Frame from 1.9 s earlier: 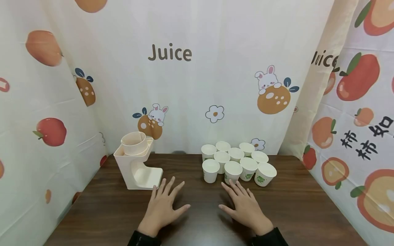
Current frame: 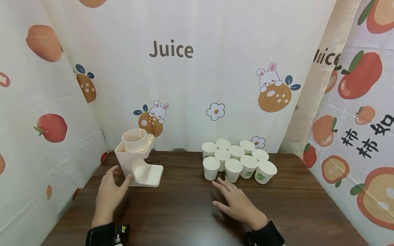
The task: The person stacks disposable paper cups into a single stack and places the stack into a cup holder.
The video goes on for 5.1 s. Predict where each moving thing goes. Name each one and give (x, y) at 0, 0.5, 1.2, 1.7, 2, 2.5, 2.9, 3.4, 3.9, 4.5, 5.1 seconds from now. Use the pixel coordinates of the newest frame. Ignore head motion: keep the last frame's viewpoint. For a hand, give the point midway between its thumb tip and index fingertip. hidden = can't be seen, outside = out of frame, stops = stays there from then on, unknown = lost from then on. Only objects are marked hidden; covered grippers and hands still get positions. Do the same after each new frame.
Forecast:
cream plastic cup holder: (135, 158) (136, 158) (137, 159) (139, 160) (143, 161) (150, 163) (156, 164) (159, 166) stops
left hand: (121, 171) (124, 165) (124, 165) (128, 166) (132, 168) (140, 170) (146, 172) (151, 174) (149, 176) (150, 188) (164, 192)
right hand: (213, 194) (205, 198) (198, 199) (199, 199) (202, 197) (207, 197) (214, 197) (221, 197) (226, 196) (232, 191) (236, 183)

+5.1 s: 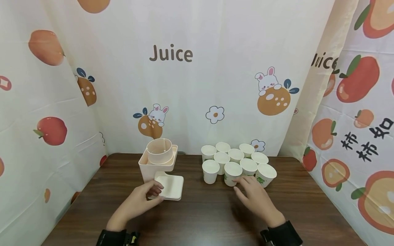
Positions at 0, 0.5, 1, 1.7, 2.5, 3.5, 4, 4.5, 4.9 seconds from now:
white paper cup: (232, 173) (232, 173) (230, 175) (230, 174) (230, 176) (220, 187) (211, 193) (208, 195) (208, 195)
left hand: (162, 195) (170, 194) (180, 189) (191, 192) (196, 191) (204, 190) (209, 192) (212, 195) (212, 195)
right hand: (235, 186) (233, 174) (228, 168) (228, 169) (225, 170) (214, 184) (205, 192) (202, 197) (203, 194)

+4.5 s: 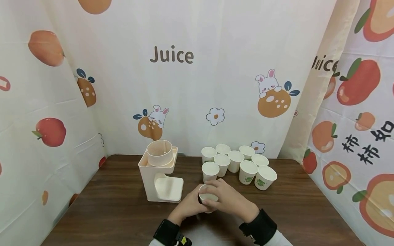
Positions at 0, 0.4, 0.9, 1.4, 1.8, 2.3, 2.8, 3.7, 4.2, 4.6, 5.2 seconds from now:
right hand: (202, 200) (204, 196) (206, 184) (204, 173) (203, 170) (202, 170) (201, 173) (200, 176) (200, 177) (203, 170) (205, 169)

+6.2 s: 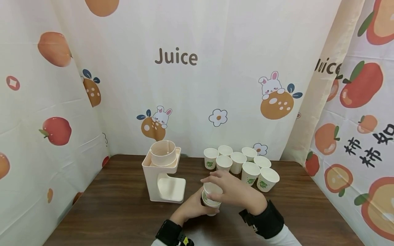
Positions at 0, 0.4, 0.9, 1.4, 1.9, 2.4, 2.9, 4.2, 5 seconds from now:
right hand: (205, 191) (205, 194) (204, 198) (204, 200) (204, 198) (215, 190) (233, 184) (263, 174) (262, 174)

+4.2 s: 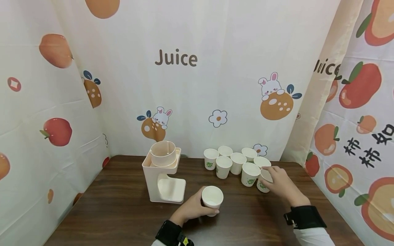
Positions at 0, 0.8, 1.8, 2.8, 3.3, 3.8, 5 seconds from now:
white paper cup: (265, 181) (264, 181) (266, 182) (266, 187) (264, 187) (258, 185) (237, 182)
right hand: (263, 175) (262, 175) (265, 176) (263, 182) (260, 181) (253, 180) (232, 177)

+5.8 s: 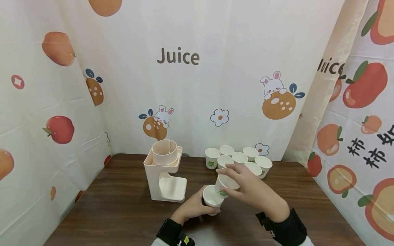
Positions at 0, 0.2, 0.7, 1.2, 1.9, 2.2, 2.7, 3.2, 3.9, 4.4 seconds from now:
white paper cup: (226, 184) (222, 186) (217, 190) (214, 194) stops
right hand: (220, 183) (216, 184) (211, 188) (207, 194) (206, 199) (205, 200) (205, 200) (205, 200) (212, 193) (221, 189)

